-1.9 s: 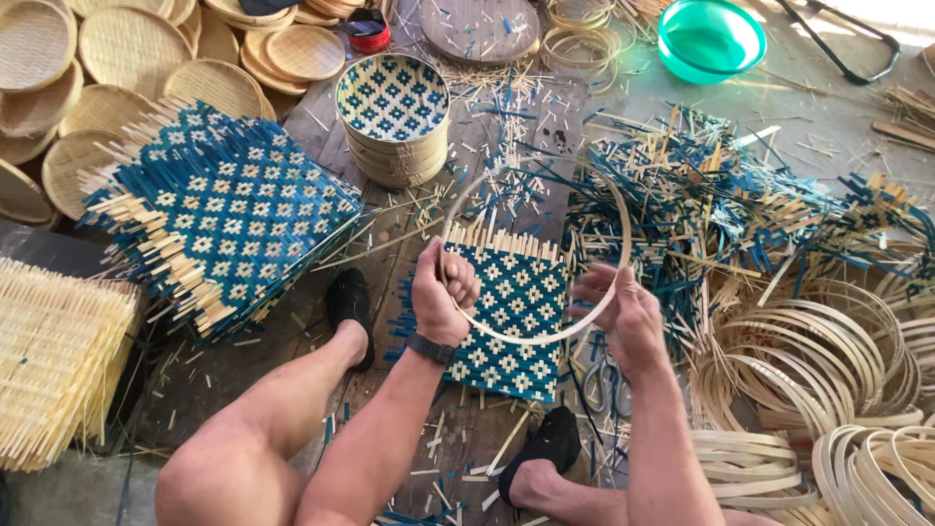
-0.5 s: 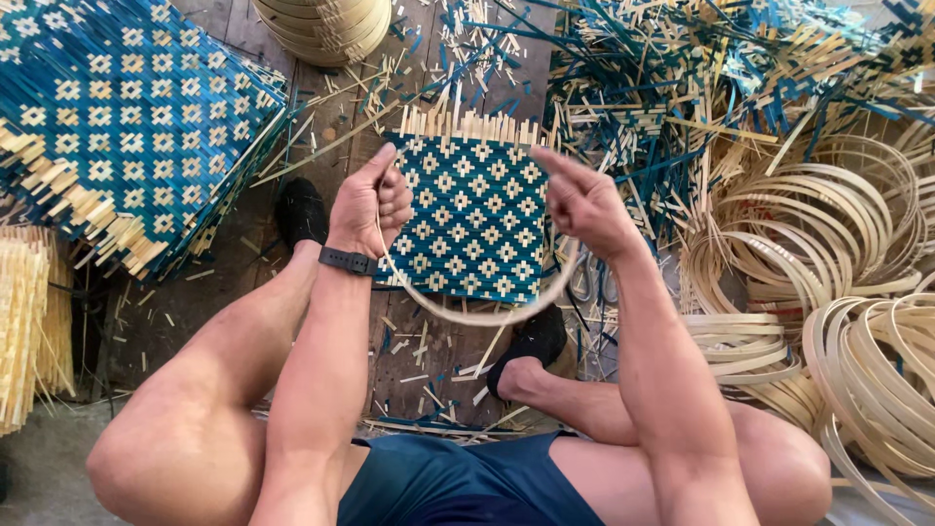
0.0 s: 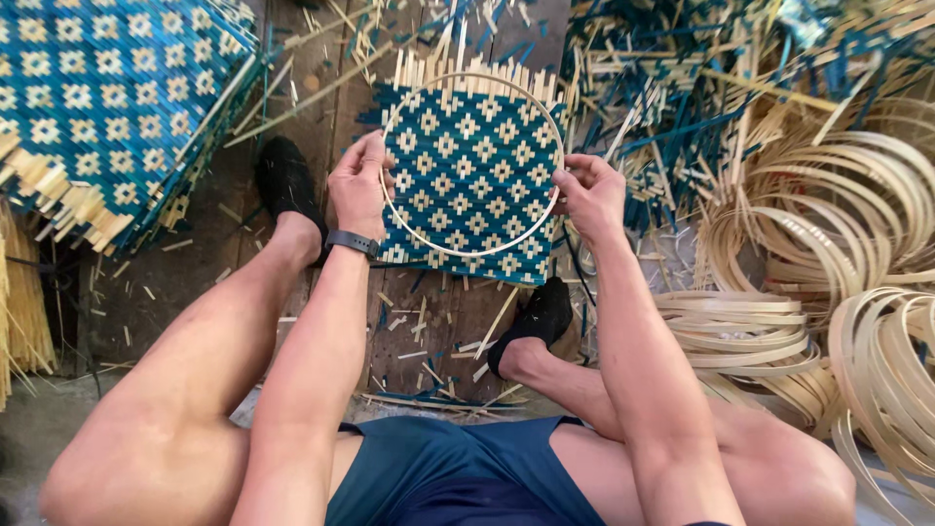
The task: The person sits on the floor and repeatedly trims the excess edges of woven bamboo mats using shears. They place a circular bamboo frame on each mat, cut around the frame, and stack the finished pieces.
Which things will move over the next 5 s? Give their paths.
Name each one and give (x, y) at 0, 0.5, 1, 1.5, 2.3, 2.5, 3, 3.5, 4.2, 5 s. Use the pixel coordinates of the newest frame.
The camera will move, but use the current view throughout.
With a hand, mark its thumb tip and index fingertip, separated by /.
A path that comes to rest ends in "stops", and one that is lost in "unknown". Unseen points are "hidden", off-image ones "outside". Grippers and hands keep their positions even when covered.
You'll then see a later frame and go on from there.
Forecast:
bamboo hoop: (472, 164) (459, 231) (455, 182) (462, 178) (463, 200) (463, 203) (472, 204) (460, 203) (457, 195) (478, 199)
blue patterned woven mat: (470, 172) (470, 172) (470, 172) (470, 172) (470, 172) (470, 172) (470, 172) (470, 172) (448, 159) (484, 156)
left hand: (376, 139)/(381, 133) (391, 161)/(409, 173) (365, 157)/(374, 148) (392, 163)/(385, 160) (398, 188)/(386, 180) (400, 189)/(388, 185) (403, 196)/(393, 189) (411, 164)/(407, 136) (465, 127)/(463, 123) (477, 124)/(480, 116)
right hand: (555, 171)/(559, 161) (517, 155)/(515, 185) (539, 172)/(539, 165) (535, 186)/(538, 171) (531, 187)/(538, 184) (533, 193)/(539, 189) (536, 196)/(543, 192) (471, 231)/(488, 170) (424, 264)/(429, 201) (439, 230)/(443, 203)

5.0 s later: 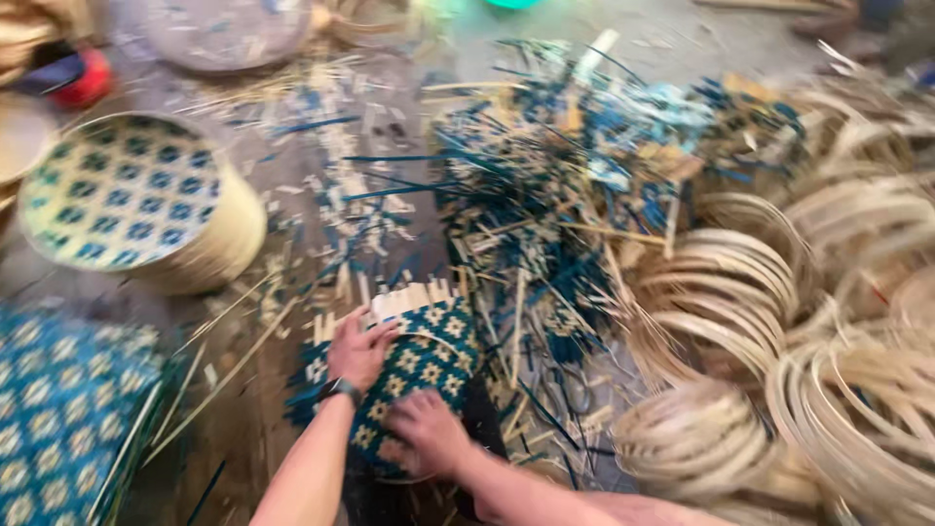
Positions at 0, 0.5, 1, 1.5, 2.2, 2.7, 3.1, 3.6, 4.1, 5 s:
bamboo hoop: (416, 402) (408, 395) (402, 401) (400, 401) (400, 417) (405, 411) (414, 398) (430, 439) (421, 419) (418, 403)
blue patterned woven mat: (405, 387) (408, 393) (402, 398) (400, 400) (400, 415) (405, 410) (414, 393) (419, 427) (420, 415) (418, 410)
round wooden mold: hidden hidden hidden hidden hidden hidden hidden (430, 437) (421, 418) (417, 401)
metal shears: (555, 380) (555, 380) (555, 380) (555, 380) (555, 380) (555, 380) (557, 388) (559, 398) (562, 408) (578, 404)
left hand: (392, 335)/(392, 325) (394, 322)/(387, 330) (390, 321)/(377, 340) (390, 322)/(381, 335) (348, 356)/(345, 368) (332, 365)/(341, 395) (376, 354)/(347, 364) (447, 512)/(446, 497) (467, 414)/(396, 384) (456, 408)/(402, 363)
right hand: (389, 451)/(385, 421) (415, 328)/(410, 325) (430, 323)/(420, 325) (424, 318)/(433, 330) (401, 339)/(410, 341) (371, 336)/(388, 335) (507, 358)/(519, 348) (578, 417)/(578, 412) (549, 397)/(575, 368) (569, 422)/(583, 406)

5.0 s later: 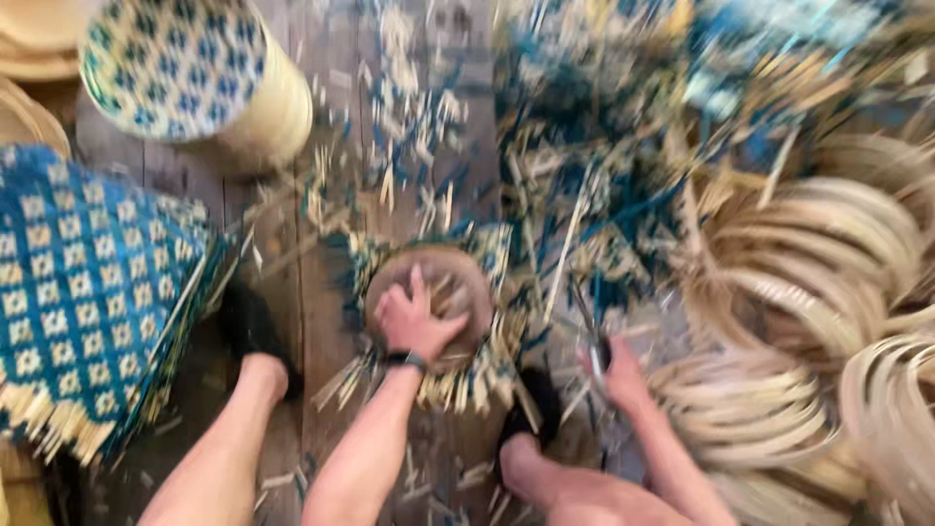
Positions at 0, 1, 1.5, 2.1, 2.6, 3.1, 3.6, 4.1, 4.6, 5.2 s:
bamboo hoop: (428, 307) (439, 317) (438, 321) (441, 323) (439, 318) (445, 322) (454, 335) (444, 335) (442, 345) (448, 327)
blue patterned woven mat: (428, 314) (435, 320) (435, 322) (437, 323) (434, 317) (439, 321) (451, 332) (437, 331) (436, 339) (442, 316)
round wooden mold: (428, 305) (439, 316) (438, 321) (441, 323) (439, 318) (445, 322) (456, 334) (445, 335) (442, 345) (448, 327)
metal shears: (593, 339) (527, 322) (524, 295) (528, 296) (517, 295) (533, 294) (550, 294) (543, 285) (537, 303) (534, 296)
left hand: (465, 319)/(418, 266) (466, 343)/(430, 279) (459, 355)/(442, 283) (442, 365)/(461, 294) (486, 329)/(421, 282) (484, 354)/(445, 288) (475, 368)/(474, 292) (449, 379)/(480, 305) (479, 360)/(416, 315) (480, 362)/(444, 294)
right hand: (580, 355)/(599, 343) (530, 334)/(553, 317) (537, 310)/(559, 298) (547, 299)/(556, 280) (544, 319)/(559, 300) (546, 304)/(548, 294) (560, 296)/(564, 281) (563, 300)/(563, 279) (550, 311)/(556, 297) (549, 308)/(554, 295)

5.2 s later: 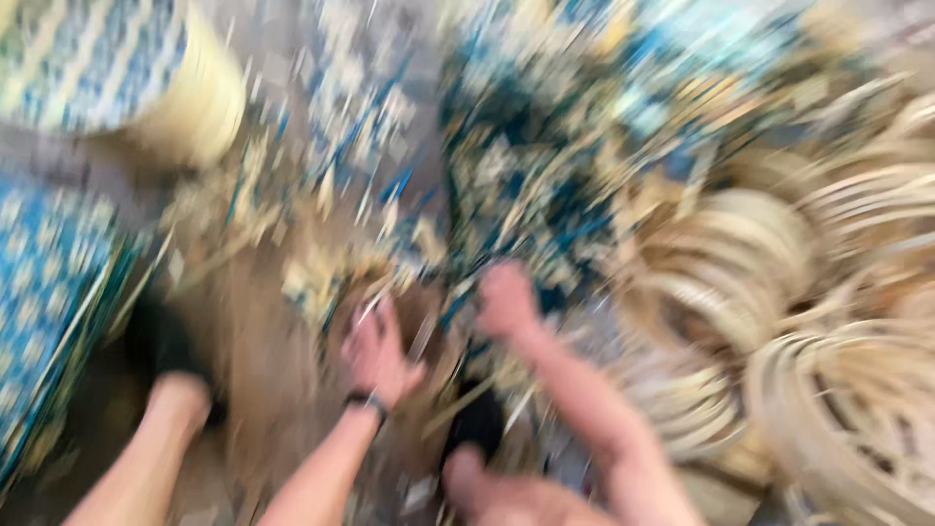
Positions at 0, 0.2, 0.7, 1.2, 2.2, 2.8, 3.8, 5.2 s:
bamboo hoop: (387, 333) (398, 345) (399, 337) (400, 333) (391, 330) (397, 330) (391, 332) (371, 344)
blue patterned woven mat: (380, 321) (395, 339) (397, 331) (399, 327) (392, 327) (397, 330) (391, 332) (371, 344)
round wooden mold: (387, 333) (398, 345) (399, 337) (400, 334) (391, 330) (397, 330) (391, 332) (371, 344)
metal shears: (470, 297) (467, 294) (475, 296) (458, 283) hidden hidden (452, 281) (558, 320)
left hand: (421, 367)/(382, 298) (420, 374)/(397, 295) (417, 370)/(400, 291) (414, 371)/(402, 290) (434, 360)/(419, 293) (418, 379)/(437, 311) (432, 355)/(418, 289) (409, 380)/(406, 314)
right hand: (488, 310)/(492, 297) (499, 307)/(502, 289) (495, 324)/(511, 294) (492, 307)/(503, 284) (499, 273)/(492, 276) (504, 277)/(507, 283) (482, 310)/(490, 297) (542, 342)/(553, 328)

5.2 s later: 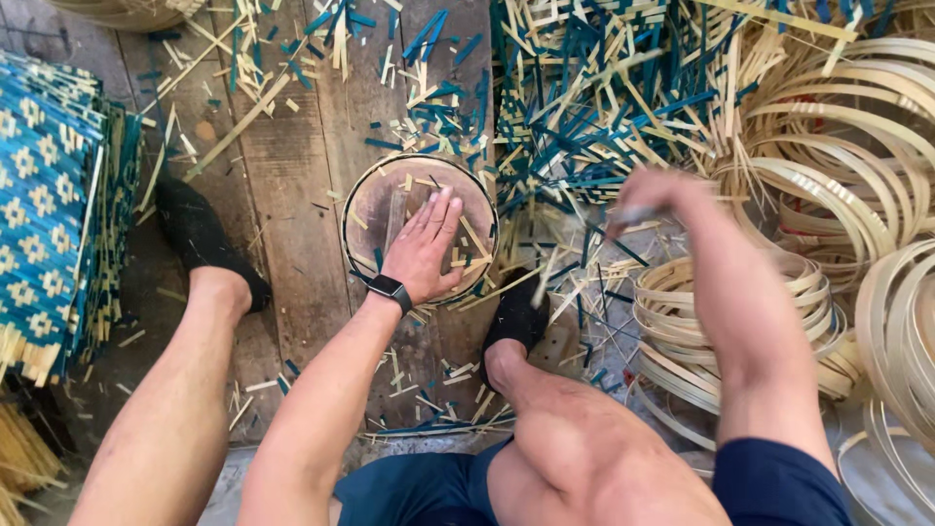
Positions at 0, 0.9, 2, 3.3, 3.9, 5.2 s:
bamboo hoop: (419, 231) (419, 229) (451, 228) (525, 216) (347, 175) (396, 207)
blue patterned woven mat: (419, 231) (419, 229) (451, 228) (518, 210) (348, 175) (396, 207)
round wooden mold: (419, 231) (424, 236) (449, 226) (519, 227) (495, 234) (430, 212)
metal shears: (631, 218) (577, 184) stops
left hand: (459, 271)/(457, 199) (465, 179)/(453, 168) (386, 229)/(367, 222) (478, 251)/(455, 208) (230, 180)/(248, 172) (477, 251)/(465, 226)
right hand: (611, 240)/(626, 225) (487, 228)/(491, 229) (518, 231)/(518, 224) (504, 223)/(512, 192) (528, 237)/(500, 231) (500, 287)/(501, 281)

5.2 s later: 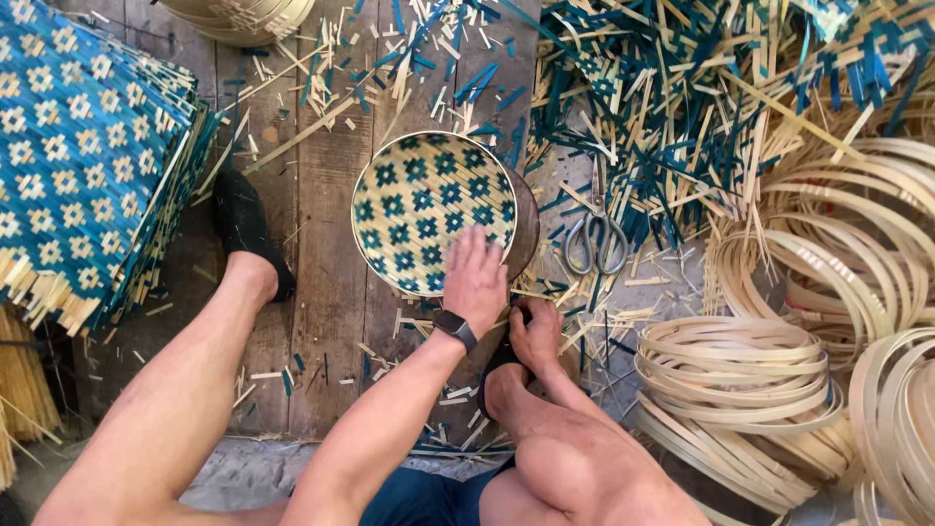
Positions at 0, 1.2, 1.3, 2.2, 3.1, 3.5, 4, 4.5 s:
bamboo hoop: (434, 213) outside outside outside outside hidden hidden hidden
blue patterned woven mat: (434, 213) outside outside outside outside hidden hidden hidden
blue patterned woven mat: (76, 153) (76, 153) (76, 153) outside outside (456, 233) (477, 217) (477, 203)
left hand: (501, 270)/(493, 245) outside outside (174, 202)/(76, 137) outside (475, 341)/(493, 312) (451, 272)/(425, 216) (468, 305)/(495, 247)
right hand: (516, 311)/(518, 306) (512, 312)/(512, 308) (512, 313)/(513, 309) (516, 309)/(518, 304) (527, 303)/(528, 297) (571, 259)/(549, 247) (546, 239)/(549, 236) (549, 230)/(558, 227)

